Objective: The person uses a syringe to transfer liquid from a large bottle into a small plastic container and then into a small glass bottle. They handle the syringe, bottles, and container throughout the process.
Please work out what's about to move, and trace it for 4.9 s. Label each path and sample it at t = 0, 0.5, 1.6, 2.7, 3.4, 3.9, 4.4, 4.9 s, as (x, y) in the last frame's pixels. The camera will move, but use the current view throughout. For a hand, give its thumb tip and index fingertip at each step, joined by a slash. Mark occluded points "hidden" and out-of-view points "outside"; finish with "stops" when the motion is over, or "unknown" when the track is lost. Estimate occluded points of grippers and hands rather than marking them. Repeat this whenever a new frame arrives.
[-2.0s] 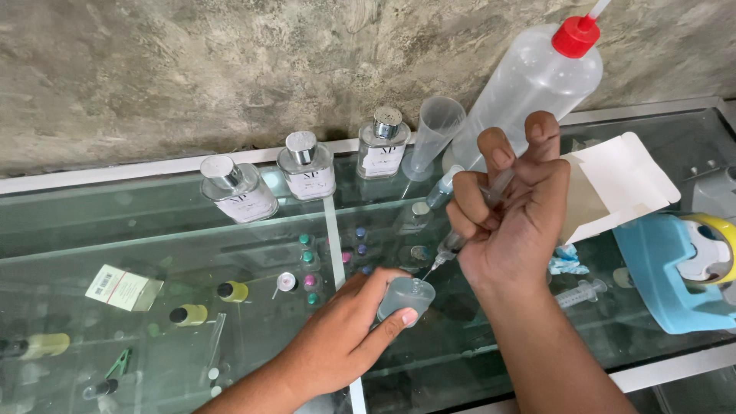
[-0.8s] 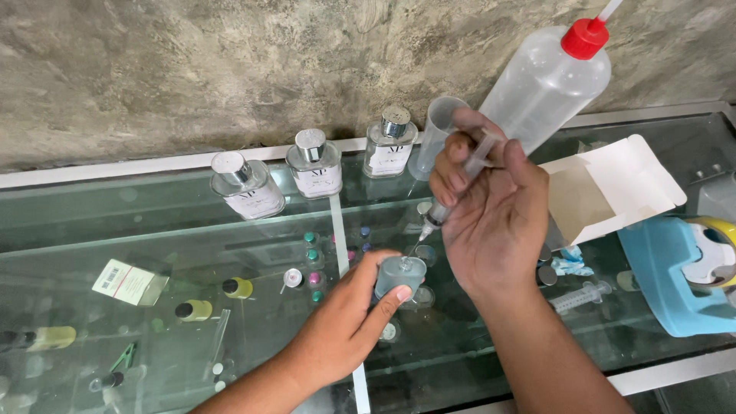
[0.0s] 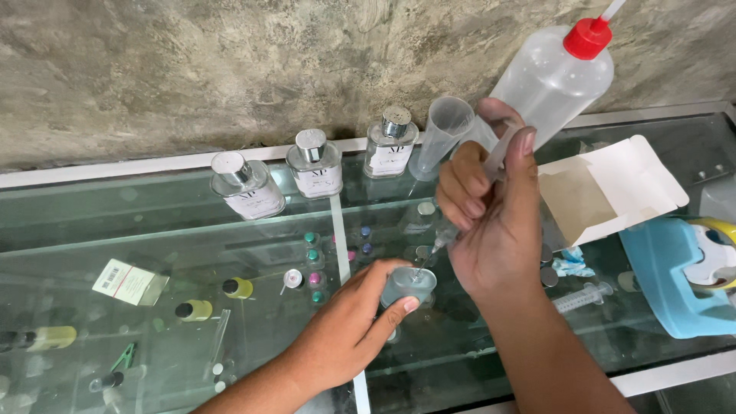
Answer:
clear plastic syringe with needle: (478, 187) (473, 190) (492, 198) (507, 197) (509, 204) (510, 209) (503, 213) (501, 211)
right hand: (530, 138)/(481, 115) (516, 130)/(480, 152) (575, 128)/(531, 130) (589, 124)/(551, 131) (637, 131)/(541, 181) (598, 149)/(561, 178) (558, 165)/(566, 157) (541, 147)/(564, 154)

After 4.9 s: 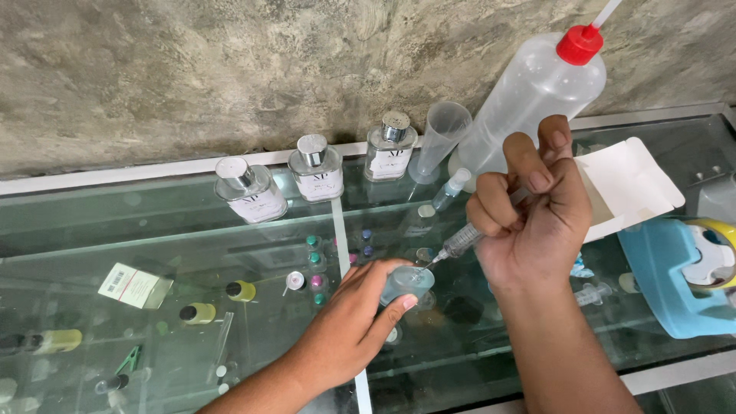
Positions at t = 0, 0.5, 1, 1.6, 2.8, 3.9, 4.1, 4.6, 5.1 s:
clear plastic syringe with needle: (497, 213) (443, 190) (469, 195) (471, 193) (498, 205) (495, 202) (498, 204) (504, 203) (495, 208)
right hand: (535, 150)/(557, 158) (467, 153)/(443, 144) (506, 139)/(483, 137) (501, 156)/(474, 142) (572, 132)/(545, 132) (563, 140)/(561, 91) (589, 139)/(559, 105) (604, 141)/(558, 131) (558, 143)/(538, 157)

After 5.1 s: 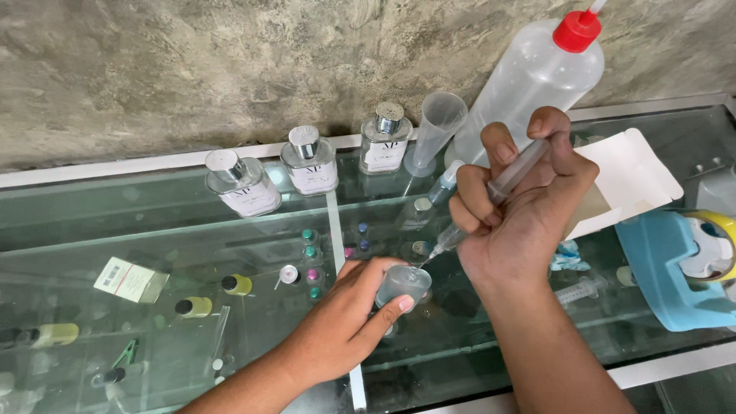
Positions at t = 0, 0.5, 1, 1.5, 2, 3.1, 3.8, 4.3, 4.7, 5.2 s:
clear plastic syringe with needle: (488, 200) (487, 201) (479, 211) (435, 183) (470, 176) (460, 186) (465, 190) (470, 190) (474, 190) (493, 196)
small frosted glass bottle: (403, 287) (405, 287) (404, 286) (391, 272) (393, 275) (396, 278) (400, 280) (398, 279) (401, 281) (403, 283)
left hand: (405, 299)/(407, 273) (403, 298)/(407, 271) (407, 300)/(409, 267) (393, 285)/(396, 258) (396, 287)/(399, 260) (398, 291)/(401, 264) (402, 294)/(404, 267) (400, 292)/(404, 265) (402, 293)/(406, 266) (404, 298)/(407, 267)
right hand: (553, 133)/(531, 148) (536, 151)/(532, 142) (517, 157)/(529, 142) (469, 146)/(433, 140) (523, 131)/(493, 122) (491, 146)/(464, 136) (504, 134)/(475, 121) (517, 136)/(493, 124) (525, 128)/(502, 120) (578, 122)/(542, 120)

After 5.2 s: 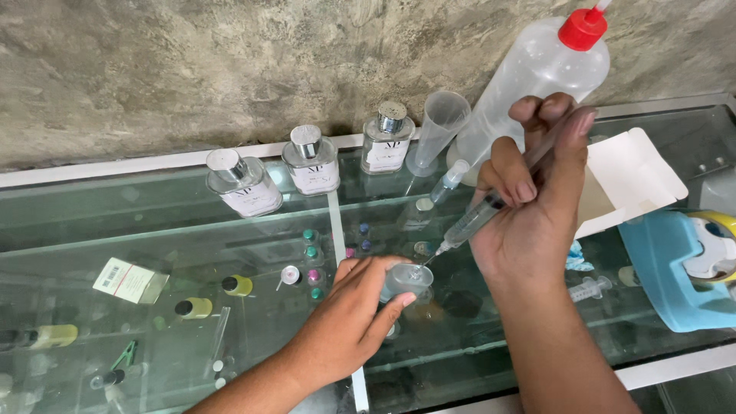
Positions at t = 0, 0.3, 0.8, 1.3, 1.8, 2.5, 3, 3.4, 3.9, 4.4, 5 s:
clear plastic syringe with needle: (499, 195) (501, 200) (472, 184) (468, 188) (443, 199) (452, 194) (446, 198) (442, 199) (436, 212) (433, 212) (422, 193)
small frosted glass bottle: (406, 284) (406, 284) (404, 287) (405, 305) (409, 320) (408, 311) (403, 311) (401, 309) (401, 309) (402, 307) (400, 290)
left hand: (407, 299)/(410, 267) (406, 298)/(409, 270) (405, 298)/(404, 271) (415, 319)/(406, 287) (416, 324)/(404, 308) (415, 317)/(406, 304) (409, 319)/(406, 293) (409, 317)/(401, 300) (408, 318)/(399, 303) (409, 317)/(399, 300) (403, 297)/(402, 270)
right hand: (587, 120)/(549, 119) (603, 118)/(554, 102) (510, 130)/(544, 72) (510, 122)/(501, 84) (472, 128)/(452, 112) (497, 126)/(466, 123) (496, 130)/(466, 128) (492, 141)/(459, 140) (477, 165)/(446, 177) (465, 161)/(447, 180) (444, 151)/(445, 116)

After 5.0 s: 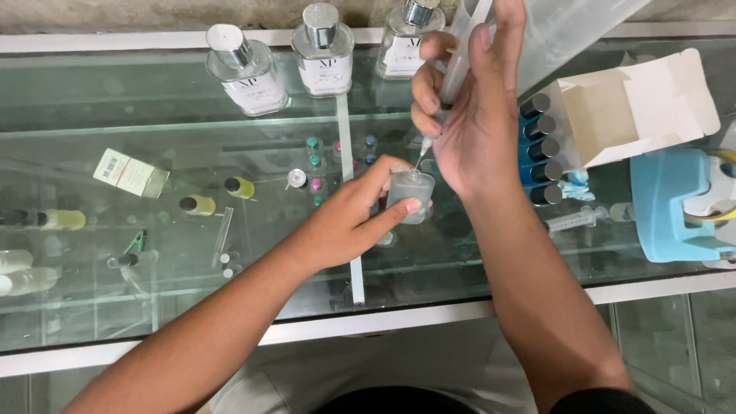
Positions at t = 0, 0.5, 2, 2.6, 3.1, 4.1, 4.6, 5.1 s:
clear plastic syringe with needle: (449, 94) (462, 97) (479, 109) (489, 101) (475, 80) (481, 93) (487, 82) (488, 95)
right hand: (483, 44)/outside (510, 38)/(509, 23) (537, 47)/(507, 88) (533, 48)/(519, 41) (524, 37)/(480, 21) (538, 35)/(495, 4) (536, 23)/(516, 26) (560, 17)/(528, 18)

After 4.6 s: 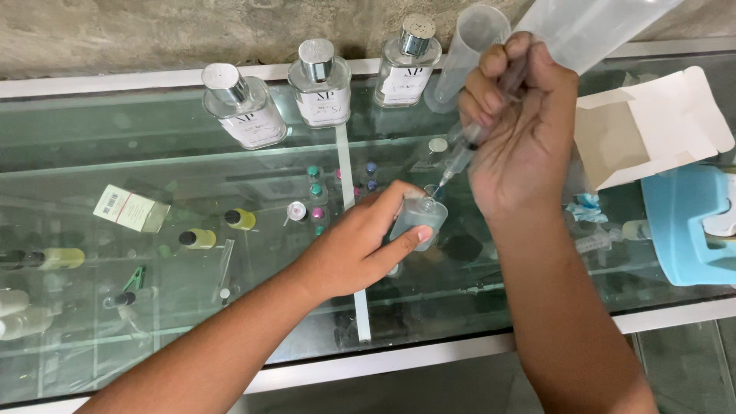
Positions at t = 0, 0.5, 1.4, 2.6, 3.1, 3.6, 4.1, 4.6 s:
clear plastic syringe with needle: (489, 113) (492, 125) (503, 131) (509, 132) (495, 111) (505, 113) (509, 126) (506, 108)
right hand: (537, 53)/(516, 57) (562, 47)/(528, 49) (607, 78)/(510, 93) (557, 75)/(553, 79) (542, 64)/(509, 75) (556, 57)/(519, 40) (581, 58)/(513, 75) (566, 60)/(512, 24)

